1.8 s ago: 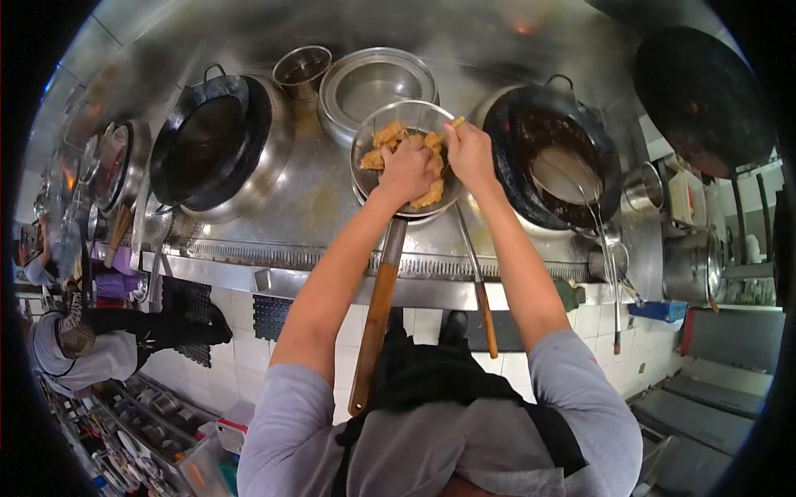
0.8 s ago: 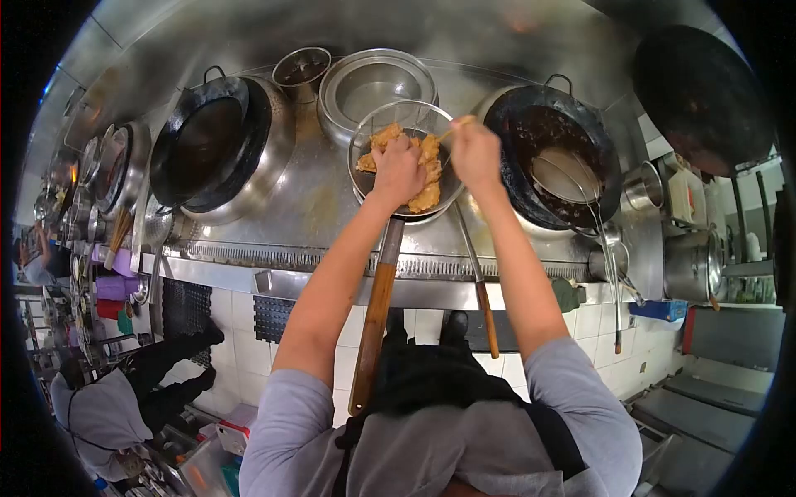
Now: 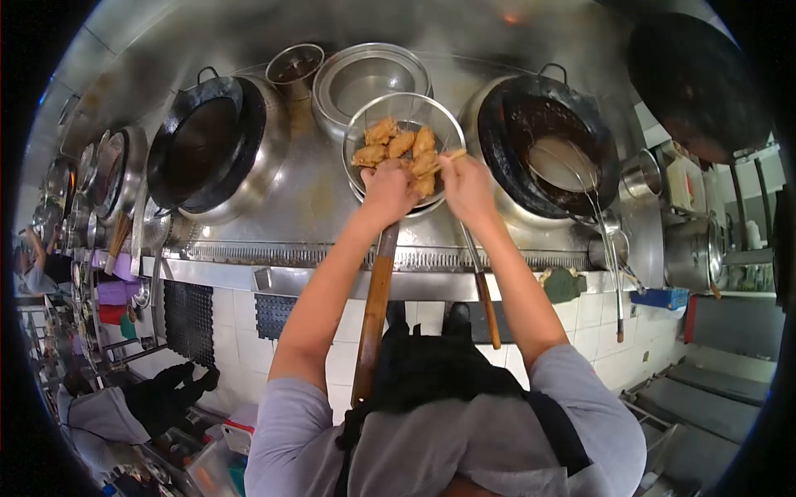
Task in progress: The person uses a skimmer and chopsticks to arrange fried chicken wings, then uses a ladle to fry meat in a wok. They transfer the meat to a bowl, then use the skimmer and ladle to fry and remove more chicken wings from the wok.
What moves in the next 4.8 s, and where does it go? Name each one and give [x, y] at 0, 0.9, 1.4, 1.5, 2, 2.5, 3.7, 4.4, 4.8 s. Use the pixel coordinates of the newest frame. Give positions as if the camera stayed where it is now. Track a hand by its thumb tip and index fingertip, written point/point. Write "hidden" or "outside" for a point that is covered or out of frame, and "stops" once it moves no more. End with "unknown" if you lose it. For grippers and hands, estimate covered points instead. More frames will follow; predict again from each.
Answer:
wooden chopsticks: [445, 160] [446, 121] [437, 124] [443, 118] [456, 116] [456, 130] [455, 133] [440, 139] [425, 155]
left hand: [417, 193]/[410, 183] [414, 168]/[409, 160] [409, 159]/[412, 150] [409, 165]/[412, 157] [401, 150]/[399, 115] [410, 152]/[413, 122] [373, 174]/[366, 163] [374, 179]/[370, 166] [372, 190]/[374, 178]
right hand: [443, 159]/[448, 166] [444, 120]/[448, 126] [434, 122]/[441, 130] [443, 111]/[448, 121] [458, 110]/[457, 116] [454, 128]/[456, 134] [454, 128]/[452, 137] [428, 141]/[425, 148] [417, 155]/[419, 164]

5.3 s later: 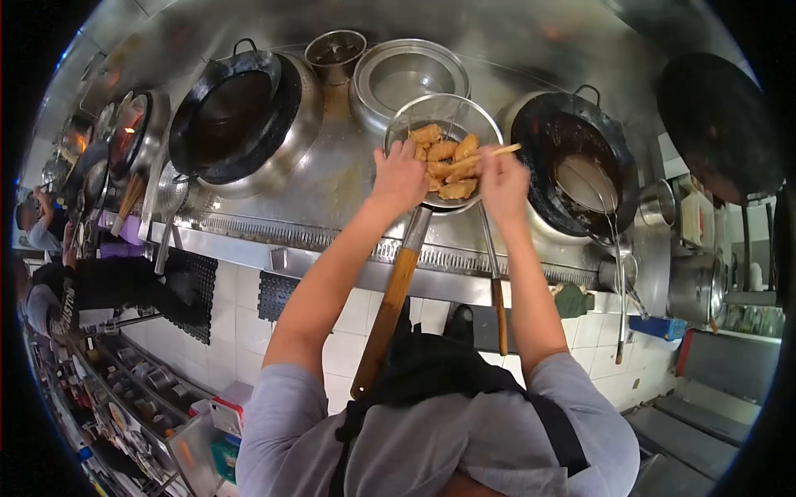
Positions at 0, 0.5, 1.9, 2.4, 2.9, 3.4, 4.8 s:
wire skimmer with metal handle: [607, 211] [607, 211] [607, 211] [607, 211] [623, 208] [620, 206] [628, 219]
wooden chopsticks: [490, 154] [496, 131] [652, 238] hidden hidden hidden hidden
batch of fried chicken wings: [445, 162] [448, 159] [447, 164] [447, 164] [447, 164] [447, 164] [455, 174]
metal spatula with wooden handle: [494, 270] [494, 270] [494, 270] [494, 270] [494, 270] [502, 267] [476, 239]
left hand: [423, 178]/[417, 170] [438, 171]/[431, 160] [432, 126]/[419, 126] [589, 299]/[598, 277] [424, 388]/[407, 376] [511, 356]/[506, 347] [325, 368]/[339, 350]
right hand: [485, 149]/[481, 155] [501, 127]/[495, 134] [656, 240]/[651, 234] [657, 286]/[663, 283] [637, 273]/[640, 256] [634, 254]/[631, 253] [655, 289]/[653, 271]

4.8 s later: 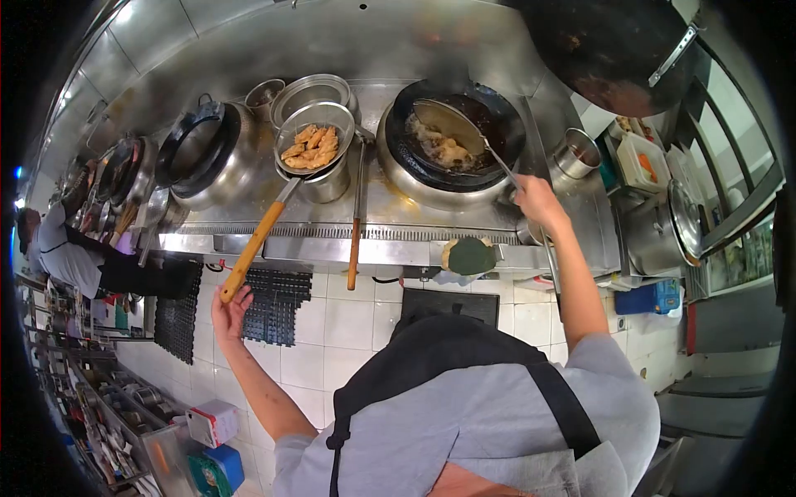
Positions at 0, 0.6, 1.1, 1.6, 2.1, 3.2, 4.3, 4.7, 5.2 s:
large mesh strainer with wooden handle: [297, 174] [325, 169] [396, 119] [414, 117] [309, 143] [301, 169] stops
wire skimmer with metal handle: [483, 144] [488, 110] [479, 150] [494, 164] [499, 167] stops
batch of fried chicken wings: [310, 148] [322, 145] [394, 96] [441, 114] [441, 121] stops
left hand: [217, 287]/[231, 277] [327, 252]/[324, 253] [402, 208]/[397, 204] [424, 195]/[419, 180] [317, 225]/[319, 221] [476, 284]/[479, 289] [369, 488]/[378, 486] [357, 486]/[365, 484] [305, 482]/[307, 481]
right hand: [525, 190]/[515, 175] [521, 154]/[514, 142] [522, 201]/[514, 184] [537, 225]/[531, 206] [521, 274]/[519, 261] [462, 277]/[460, 279] [361, 374]/[366, 374] [280, 387]/[283, 388] [221, 443]/[225, 442]

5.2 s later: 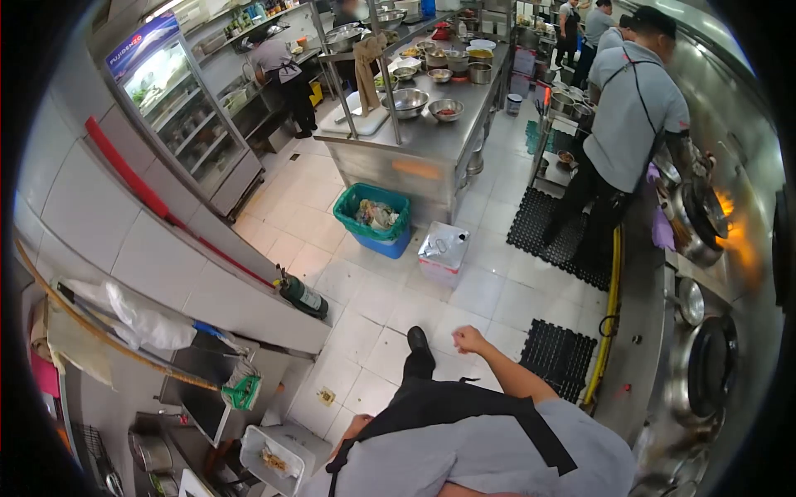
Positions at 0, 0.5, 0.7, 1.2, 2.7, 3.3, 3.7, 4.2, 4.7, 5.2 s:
small steel bowl of red meat: [445, 109] [445, 109] [445, 109] [445, 109] [518, 420] outside outside outside hidden hidden
left hand: [377, 415]/[376, 415] [355, 259]/[355, 262] [379, 134]/[376, 133] [388, 66]/[386, 77] [406, 311]/[405, 316] [461, 355]/[462, 351] [488, 480]/[488, 481] [493, 492]/[493, 491] outside outside
right hand: [453, 336]/[451, 339] [540, 357]/[539, 359] [522, 324]/[521, 327] [473, 146]/[472, 151] [524, 398]/[520, 402] outside outside outside unknown

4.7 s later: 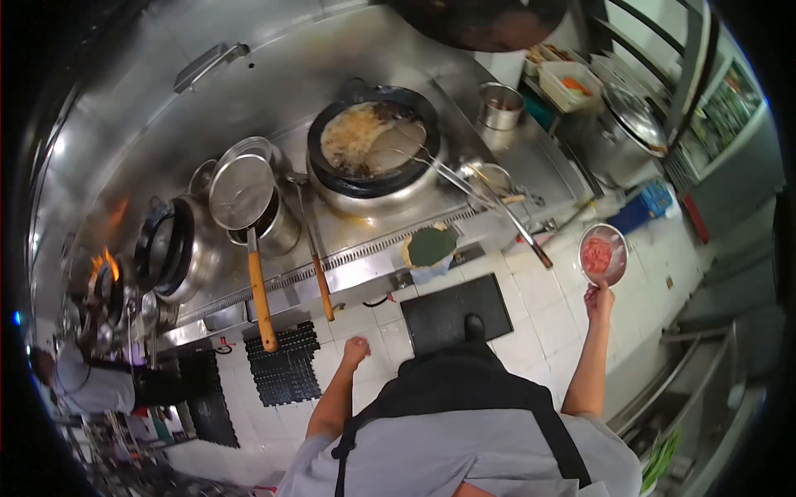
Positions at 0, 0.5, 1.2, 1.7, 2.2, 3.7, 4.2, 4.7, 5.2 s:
wire skimmer with metal handle: [420, 154] [420, 154] [420, 154] [419, 155] [406, 115] [394, 144] [418, 138] [406, 156] [407, 158]
small steel bowl of red meat: [603, 253] [548, 169] stops
left hand: [367, 344]/[369, 344] [418, 400]/[419, 398] [404, 390]/[409, 392] [396, 419]/[397, 420] [429, 397]/[431, 400] [400, 393]/[400, 388] [252, 359]/[254, 352] [293, 358]/[301, 348] [394, 377]/[392, 376]
right hand: [598, 278]/[595, 281] [556, 185]/[553, 190] [545, 341]/[551, 342] [500, 213]/[503, 196] [475, 123]/[467, 121] [469, 166]/[457, 156] [471, 164]/[459, 160] [468, 194]/[460, 178] [457, 252]/[453, 248]

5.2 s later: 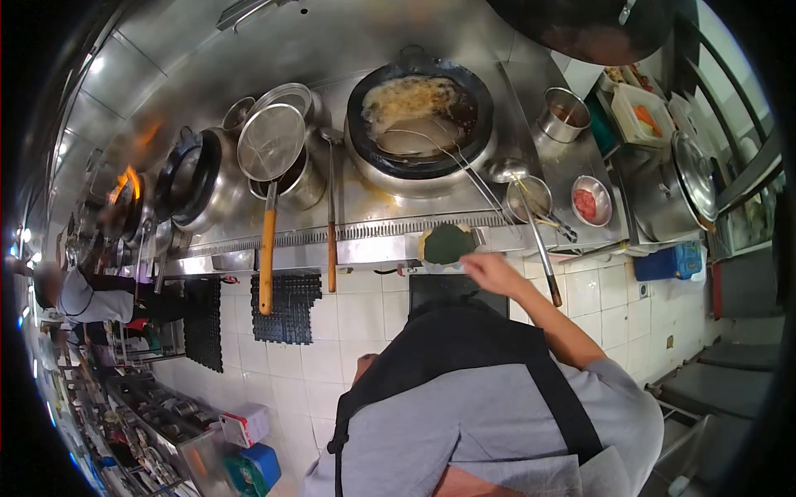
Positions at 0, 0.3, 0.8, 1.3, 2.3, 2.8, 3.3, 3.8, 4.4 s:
large mesh strainer with wooden handle: [272, 176] [272, 176] [272, 176] [272, 176] [275, 175] [326, 216] [345, 200] [344, 208] [276, 184]
wire skimmer with metal handle: [450, 149] [450, 149] [450, 149] [450, 149] [451, 127] [440, 144] [428, 138] [385, 149] [472, 118]
batch of fried chicken wings: [409, 101] [409, 101] [409, 101] [409, 101] [409, 101] [393, 136] [383, 138] [329, 172] [269, 154]
left hand: [380, 354]/[378, 351] [371, 342]/[371, 341] [357, 388]/[356, 388] [381, 366]/[381, 367] [277, 268]/[282, 265] [358, 326]/[355, 319] [375, 300]/[374, 296] [372, 313]/[372, 310] [295, 282]/[298, 283]
right hand: [470, 269]/[468, 262] [479, 264]/[474, 265] [482, 260]/[469, 262] [458, 301]/[459, 305] [498, 174]/[487, 169] [477, 196]/[468, 192] [466, 195]/[458, 191] [444, 212]/[433, 195] [496, 157]/[491, 153]

